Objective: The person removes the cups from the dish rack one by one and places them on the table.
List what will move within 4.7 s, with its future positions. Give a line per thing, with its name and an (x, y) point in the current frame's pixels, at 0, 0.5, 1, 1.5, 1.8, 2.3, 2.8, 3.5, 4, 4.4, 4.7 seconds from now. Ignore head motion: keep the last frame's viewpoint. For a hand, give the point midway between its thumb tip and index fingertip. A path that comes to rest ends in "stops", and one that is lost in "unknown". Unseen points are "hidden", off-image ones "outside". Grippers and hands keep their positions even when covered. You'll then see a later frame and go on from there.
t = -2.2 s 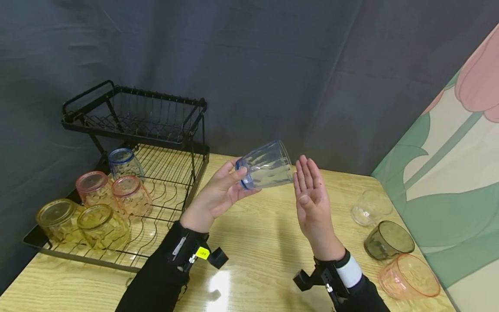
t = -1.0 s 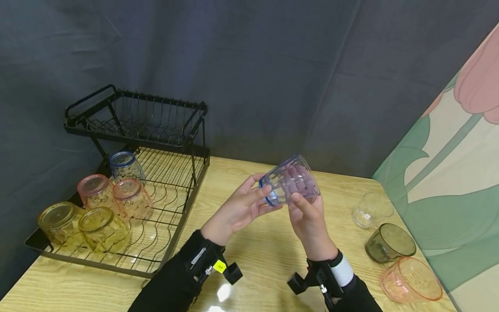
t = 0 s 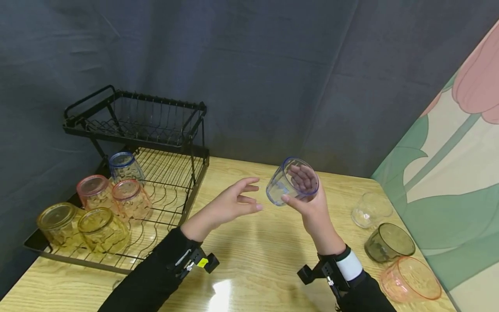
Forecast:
blue transparent cup: (292, 182) (314, 185) (330, 192) (334, 198) (334, 200) stops
small pink transparent cup: (132, 199) (132, 199) (132, 199) (132, 199) (132, 199) (132, 199) (132, 199) (143, 199) (142, 200) (152, 194) (169, 190)
left hand: (267, 192) (238, 182) (200, 177) (178, 179) (170, 183) (160, 190) (154, 190) (150, 188) (152, 192) (162, 187) (171, 181)
right hand: (296, 182) (318, 183) (333, 189) (339, 194) (339, 197) (339, 200) (339, 199) (339, 199) (340, 198) (346, 194) (351, 191)

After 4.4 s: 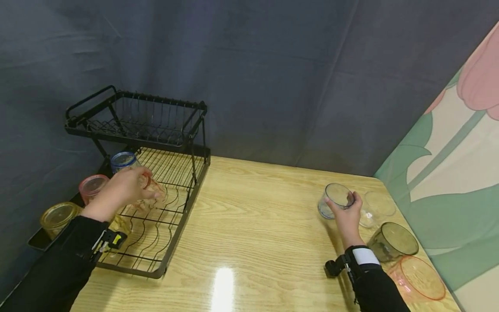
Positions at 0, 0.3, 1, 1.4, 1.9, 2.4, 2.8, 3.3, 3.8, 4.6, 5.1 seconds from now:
small pink transparent cup: (147, 192) (161, 188) (182, 185) (200, 181) (220, 174) (246, 180) (264, 183) (273, 186) (276, 186) (313, 201) (340, 213)
left hand: (163, 186) (172, 181) (186, 169) (202, 166) (219, 163) (241, 166) (256, 169) (262, 173) (266, 176) (231, 181) (182, 171)
right hand: (348, 193) (353, 190) (353, 181) (336, 179) (310, 177) (297, 178) (287, 180) (287, 177) (286, 178) (319, 199) (345, 212)

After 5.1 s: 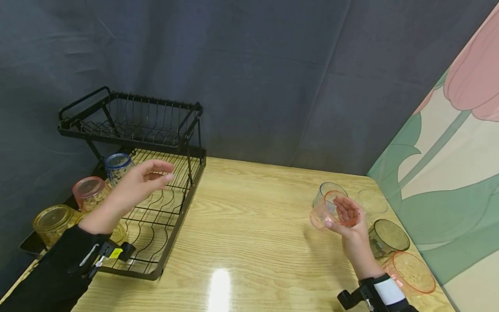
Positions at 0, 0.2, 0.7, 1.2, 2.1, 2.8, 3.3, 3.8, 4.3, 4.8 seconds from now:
small pink transparent cup: (334, 211) (337, 216) (335, 224) stops
yellow transparent cup: (114, 232) (114, 232) (114, 232) (114, 232) (113, 228) (138, 209) (158, 198) (188, 189) (213, 185) (241, 187)
left hand: (178, 171) (163, 171) (140, 178) (127, 209) (125, 223) (154, 200) (165, 185) (190, 175) (211, 173) (234, 174)
right hand: (339, 210) (343, 214) (340, 220) (338, 220) (343, 221) (357, 210) (350, 201) (325, 192) (303, 191) (287, 193)

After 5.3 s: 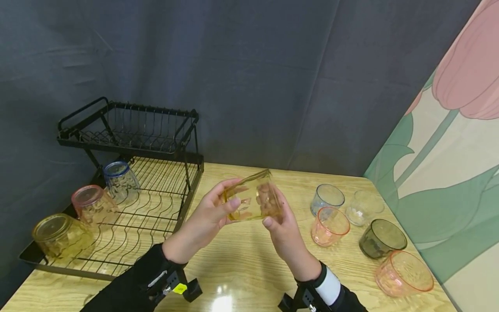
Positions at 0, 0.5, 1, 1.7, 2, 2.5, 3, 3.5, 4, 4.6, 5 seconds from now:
yellow transparent cup: (252, 198) (260, 201) (270, 205) (327, 218) (340, 236) (343, 251) (339, 256) stops
yellow transparent cup: (63, 237) (63, 237) (63, 237) (63, 237) (63, 237) (63, 237) (63, 237) (63, 237) (84, 225) (87, 218) (146, 186)
left hand: (247, 188) (253, 196) (251, 201) (197, 184) (175, 180) (146, 179) (113, 189) (93, 202) (77, 214) (77, 220) (131, 200)
right hand: (273, 196) (276, 195) (284, 202) (337, 222) (349, 238) (351, 253) (347, 258) (350, 255) (362, 239) (362, 230) (340, 225)

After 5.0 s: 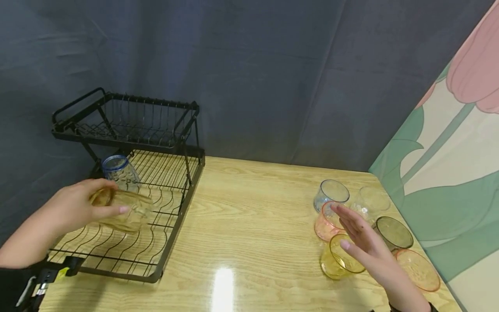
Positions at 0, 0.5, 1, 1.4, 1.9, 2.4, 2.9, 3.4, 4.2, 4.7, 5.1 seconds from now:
yellow transparent cup: (122, 209) (209, 194) (234, 196) (250, 197) (260, 204) (275, 188) (284, 185) (290, 192) (291, 196) (295, 197) (295, 197)
tall pink transparent cup: (93, 203) (93, 203) (93, 203) (93, 203) (93, 203) (93, 203) (93, 203) (93, 203) (97, 199) (101, 201) (107, 197)
left hand: (129, 197) (200, 185) (227, 187) (242, 190) (249, 195) (217, 183) (183, 190) (132, 185) (100, 190) (110, 191) (116, 182)
right hand: (346, 224) (291, 211) (271, 197) (275, 188) (275, 188) (279, 180) (288, 181) (294, 188) (298, 191) (302, 185) (302, 181)

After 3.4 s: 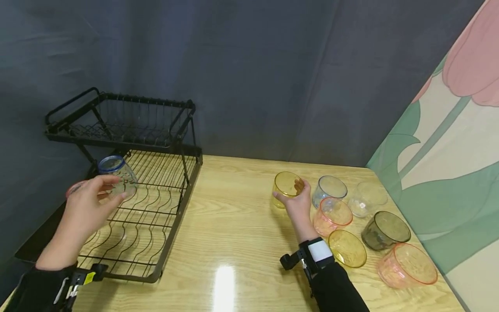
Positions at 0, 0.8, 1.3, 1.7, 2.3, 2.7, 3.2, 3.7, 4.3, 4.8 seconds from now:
tall pink transparent cup: (75, 191) (91, 202) (96, 204) (101, 201) (132, 198) (169, 217) (228, 209) (256, 203) (269, 206) (270, 212)
left hand: (129, 186) (96, 191) (107, 192) (112, 183) (137, 174) (174, 178) (216, 183) (240, 190) (254, 197) (248, 205)
right hand: (292, 185) (296, 188) (300, 182) (300, 178) (297, 178) (285, 186) (262, 198) (272, 192) (270, 194) (268, 206)

